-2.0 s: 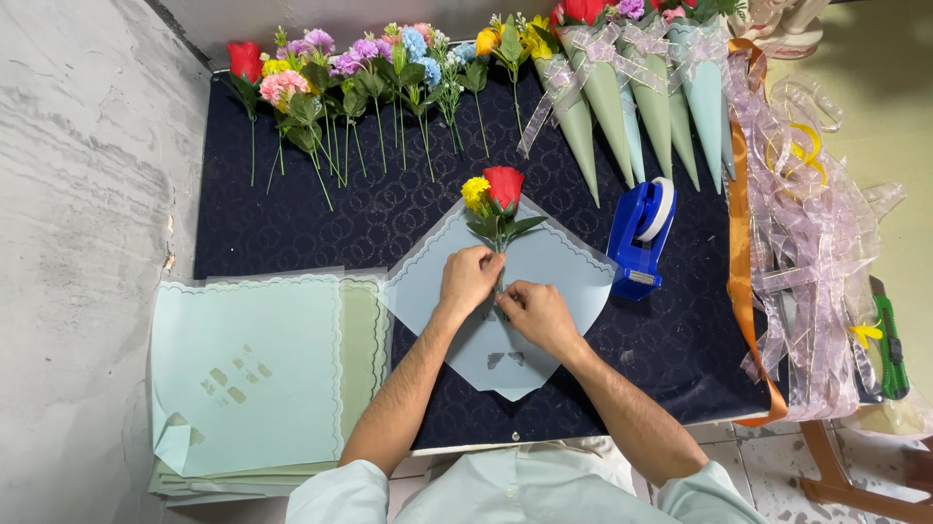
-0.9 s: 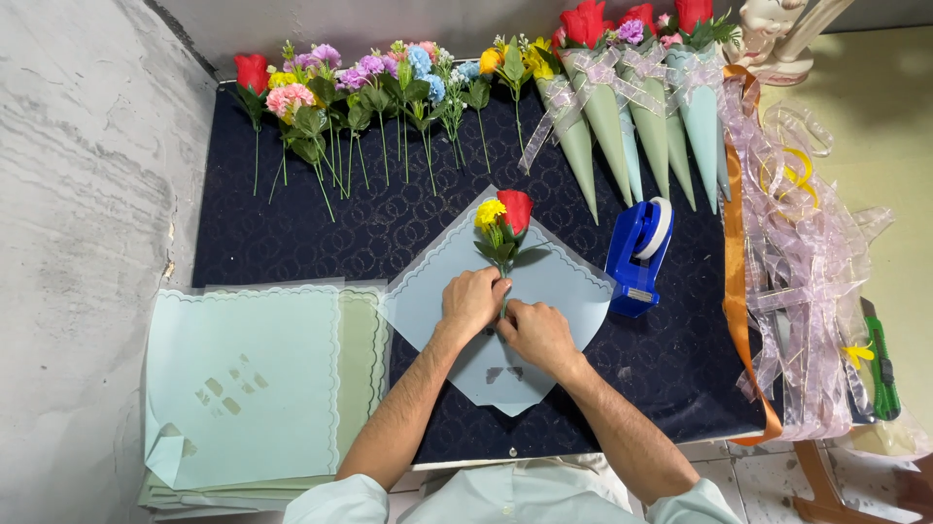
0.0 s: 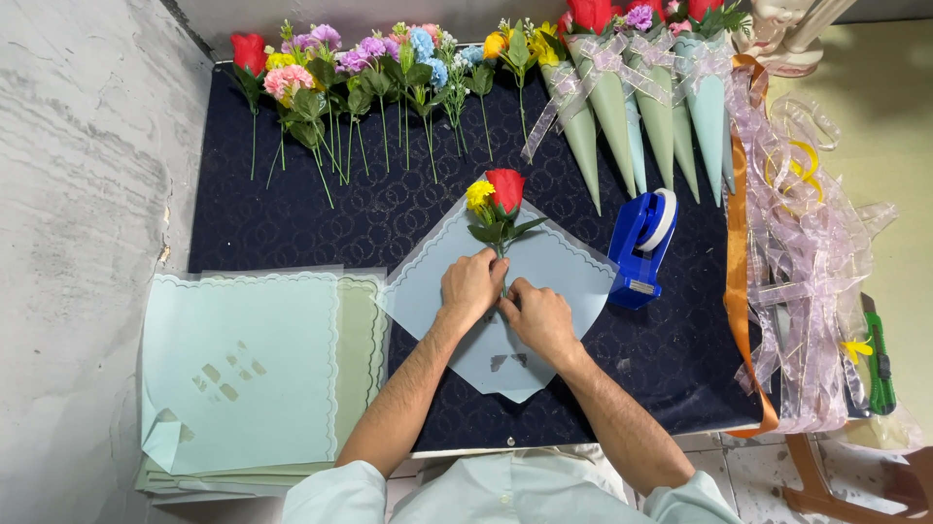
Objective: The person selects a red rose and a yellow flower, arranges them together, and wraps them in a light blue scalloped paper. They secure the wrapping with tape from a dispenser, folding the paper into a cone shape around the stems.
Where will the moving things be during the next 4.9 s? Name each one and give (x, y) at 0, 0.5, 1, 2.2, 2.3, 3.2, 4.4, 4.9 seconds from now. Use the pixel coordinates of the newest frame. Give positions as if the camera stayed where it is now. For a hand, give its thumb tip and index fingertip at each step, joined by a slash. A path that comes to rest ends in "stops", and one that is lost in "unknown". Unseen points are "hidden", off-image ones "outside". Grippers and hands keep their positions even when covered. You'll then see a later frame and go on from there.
right hand: (502, 302)/(514, 304) (504, 294)/(513, 299) (510, 286)/(513, 278) (504, 290)/(508, 287) (504, 289)/(507, 287) (503, 294)/(507, 287) (505, 285)/(508, 291) (503, 280)/(509, 288)

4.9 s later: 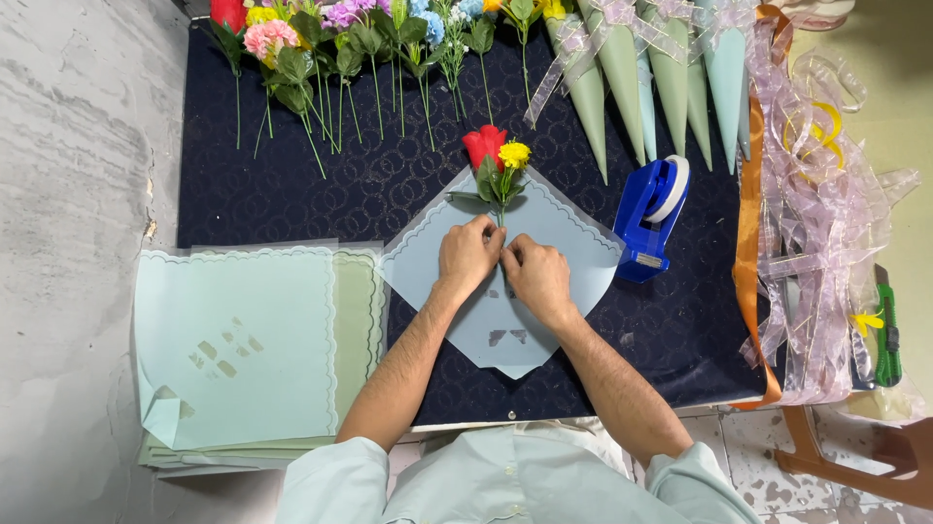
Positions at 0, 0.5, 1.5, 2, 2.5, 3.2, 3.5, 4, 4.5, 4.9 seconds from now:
piece of clear tape: hidden hidden hidden hidden (647, 275) (637, 282) (631, 301) (532, 337) (513, 294) (512, 276)
left hand: (506, 236)/(496, 241) (494, 233)/(493, 241) (513, 332)/(514, 320) (514, 340)/(512, 317) (517, 340)/(514, 315) (519, 338)/(514, 315) (521, 334)/(516, 315) (531, 336)/(533, 336) (506, 293)/(509, 298) (501, 273)/(503, 276)
right hand: (504, 252)/(511, 260) (520, 261)/(519, 258) (654, 241)/(654, 246) (659, 249)/(656, 255) (645, 281)/(641, 291) (636, 281)/(632, 286) (633, 291)/(626, 295) (536, 349)/(541, 351) (518, 301)/(523, 301) (521, 279)/(521, 281)

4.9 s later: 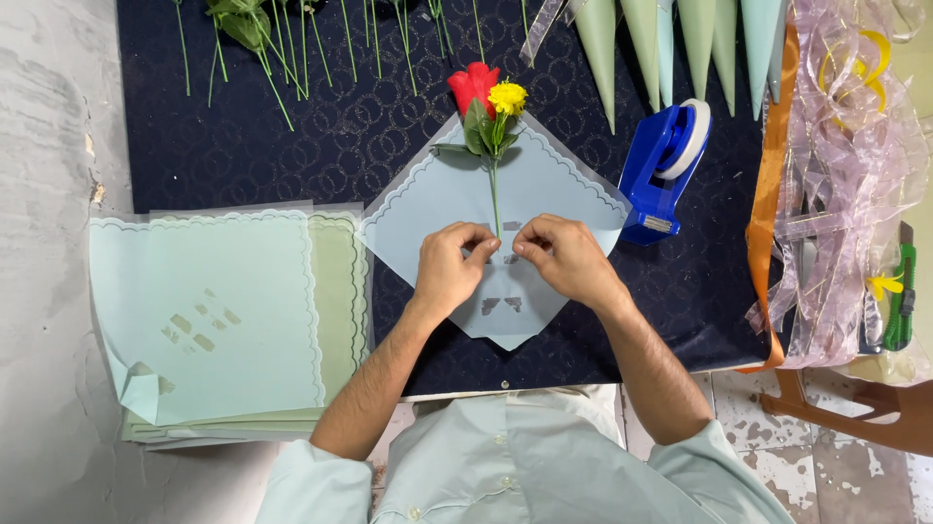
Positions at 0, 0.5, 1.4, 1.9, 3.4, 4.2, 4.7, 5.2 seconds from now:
piece of clear tape: (506, 245) (500, 217) (500, 224) stops
left hand: (494, 240)/(496, 243) (488, 210)/(492, 214) (487, 215)/(493, 222) (488, 217)/(490, 223) (481, 219)/(483, 214) (478, 224)/(471, 200) stops
right hand: (516, 248)/(516, 250) (514, 214)/(512, 219) (512, 220)/(512, 224) (514, 221)/(511, 222) (507, 227)/(511, 207) stops

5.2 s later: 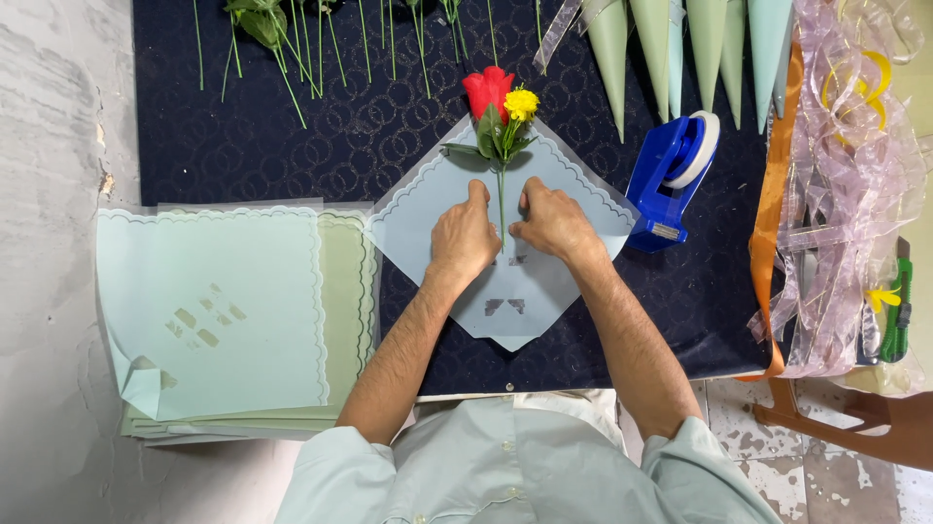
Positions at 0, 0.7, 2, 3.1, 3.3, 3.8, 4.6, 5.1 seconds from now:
left hand: (487, 230)/(486, 203) (492, 232)/(465, 215) (481, 333)/(491, 327) (534, 380)/(526, 332) (539, 383)/(530, 332) (543, 388)/(532, 330) stops
right hand: (513, 232)/(525, 212) (522, 230)/(541, 210) (518, 320)/(513, 316) (534, 323)/(508, 311) (537, 323)/(521, 309) (696, 217)/(688, 213) (689, 219)/(691, 227) (664, 249)/(662, 255)

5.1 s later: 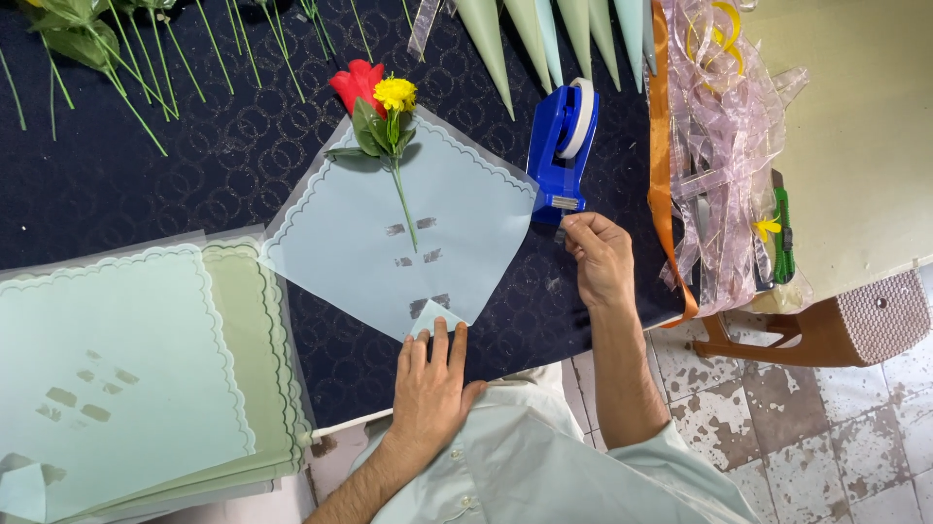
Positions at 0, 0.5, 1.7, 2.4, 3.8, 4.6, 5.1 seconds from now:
piece of clear tape: (563, 220) (559, 224) (542, 237) (421, 306) stops
right hand: (565, 219)/(564, 225) (563, 219)/(562, 223) (539, 238)/(538, 240) (433, 317)/(415, 306) (412, 319)/(399, 308) (416, 320)/(407, 311) (419, 319)/(408, 309)

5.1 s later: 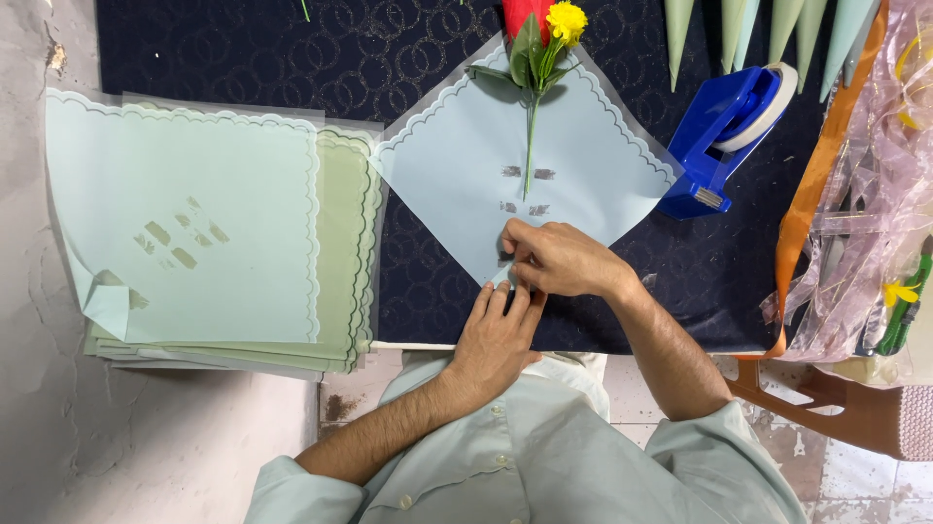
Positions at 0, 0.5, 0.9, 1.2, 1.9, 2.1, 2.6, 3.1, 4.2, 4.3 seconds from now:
left hand: (537, 355)/(542, 297) (536, 355)/(542, 299) (536, 355)/(539, 303) (537, 355)/(540, 303) (538, 353)/(544, 293) (538, 353)/(544, 291) (511, 302)/(515, 281) (503, 291)/(507, 279) (509, 279)/(518, 276) (508, 280)/(516, 276)
right hand: (518, 269)/(510, 255) (507, 270)/(506, 254) (505, 270)/(517, 251) (506, 270)/(526, 251) (521, 268)/(549, 247) (542, 265)/(564, 249) (556, 271)/(561, 267) (539, 280)/(539, 275) (532, 284)/(536, 284) (532, 285)/(533, 287)

